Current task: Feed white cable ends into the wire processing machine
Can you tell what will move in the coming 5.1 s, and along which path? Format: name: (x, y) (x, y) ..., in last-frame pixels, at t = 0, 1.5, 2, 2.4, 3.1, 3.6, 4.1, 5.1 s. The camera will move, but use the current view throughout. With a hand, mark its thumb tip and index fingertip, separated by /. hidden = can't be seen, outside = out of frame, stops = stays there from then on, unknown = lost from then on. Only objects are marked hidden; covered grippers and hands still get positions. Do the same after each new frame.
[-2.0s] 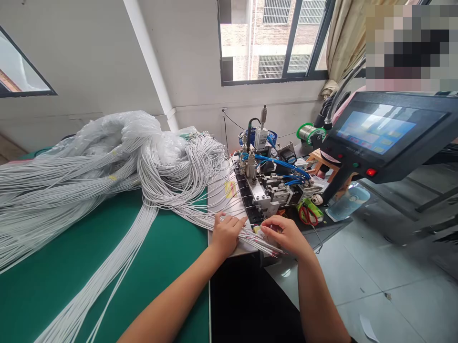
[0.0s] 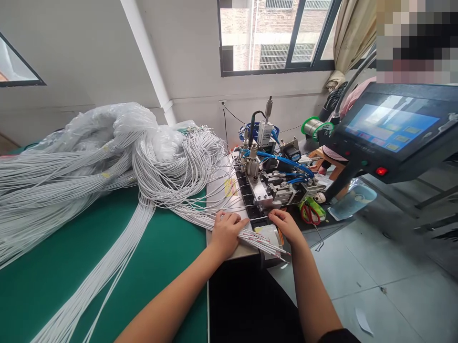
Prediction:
single white cable: hidden (254, 229) (255, 220) (260, 227) (259, 220) (260, 218) (250, 210) hidden
right hand: (269, 216)/(273, 222) (261, 232)/(260, 233) (267, 219)/(267, 223) (269, 219)/(270, 223) (270, 215)/(270, 220) (269, 215)/(272, 221) (274, 214)/(275, 221) (271, 215)/(271, 220)

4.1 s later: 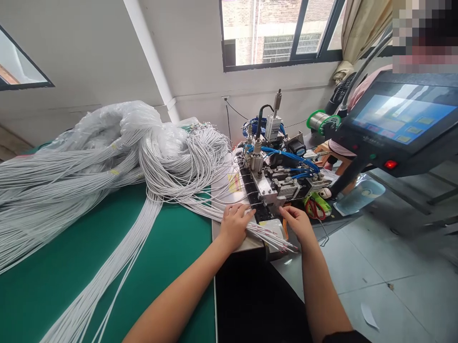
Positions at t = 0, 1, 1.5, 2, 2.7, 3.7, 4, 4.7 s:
single white cable: hidden (265, 215) (266, 213) (265, 213) (254, 202) hidden hidden hidden
left hand: (243, 222)/(256, 211) (246, 220)/(254, 217) (245, 220)/(260, 215) (245, 222)/(259, 214) (243, 223)/(254, 214) (246, 214)/(249, 215) (249, 217)/(249, 222) (246, 218)/(255, 217)

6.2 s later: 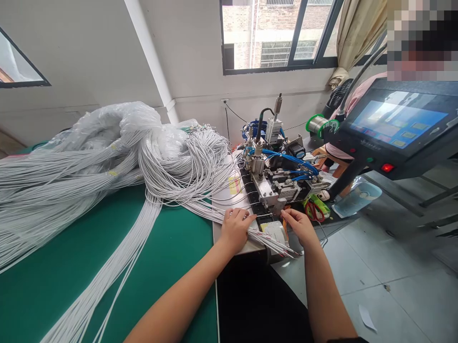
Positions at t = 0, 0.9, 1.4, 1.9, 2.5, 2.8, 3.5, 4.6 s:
right hand: (281, 212)/(282, 219) (276, 214)/(277, 220) (280, 213)/(280, 218) (279, 212)/(279, 215) (275, 211)/(275, 215) (275, 211)/(277, 218) (275, 211)/(277, 219) (272, 212)/(272, 217)

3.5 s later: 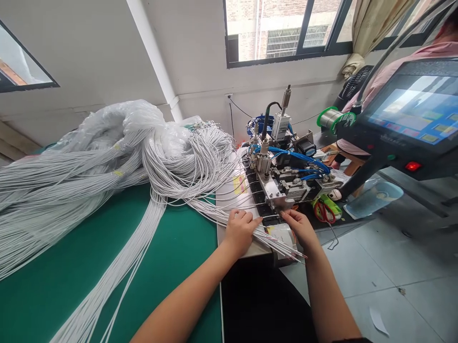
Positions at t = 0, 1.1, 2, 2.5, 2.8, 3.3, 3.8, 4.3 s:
single white cable: hidden hidden hidden hidden hidden hidden (281, 243) (280, 226)
right hand: (282, 213)/(285, 220) (279, 214)/(280, 220) (283, 213)/(284, 219) (281, 212)/(284, 219) (280, 213)/(283, 218) (285, 212)/(286, 218) (295, 249)/(292, 253) (299, 227)/(296, 229)

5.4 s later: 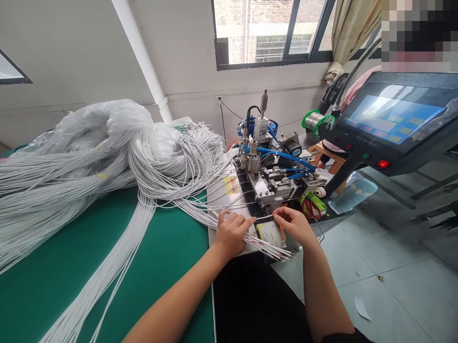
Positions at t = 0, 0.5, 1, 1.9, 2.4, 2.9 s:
left hand: (243, 228)/(254, 219) (242, 228)/(251, 217) (243, 225)/(250, 218) (246, 226)/(255, 220) (248, 229)/(252, 231) (243, 231)/(254, 221)
right hand: (273, 215)/(273, 217) (270, 212)/(274, 218) (273, 212)/(276, 219) (289, 218)/(287, 224) (285, 217)/(284, 222) (273, 213)/(275, 217)

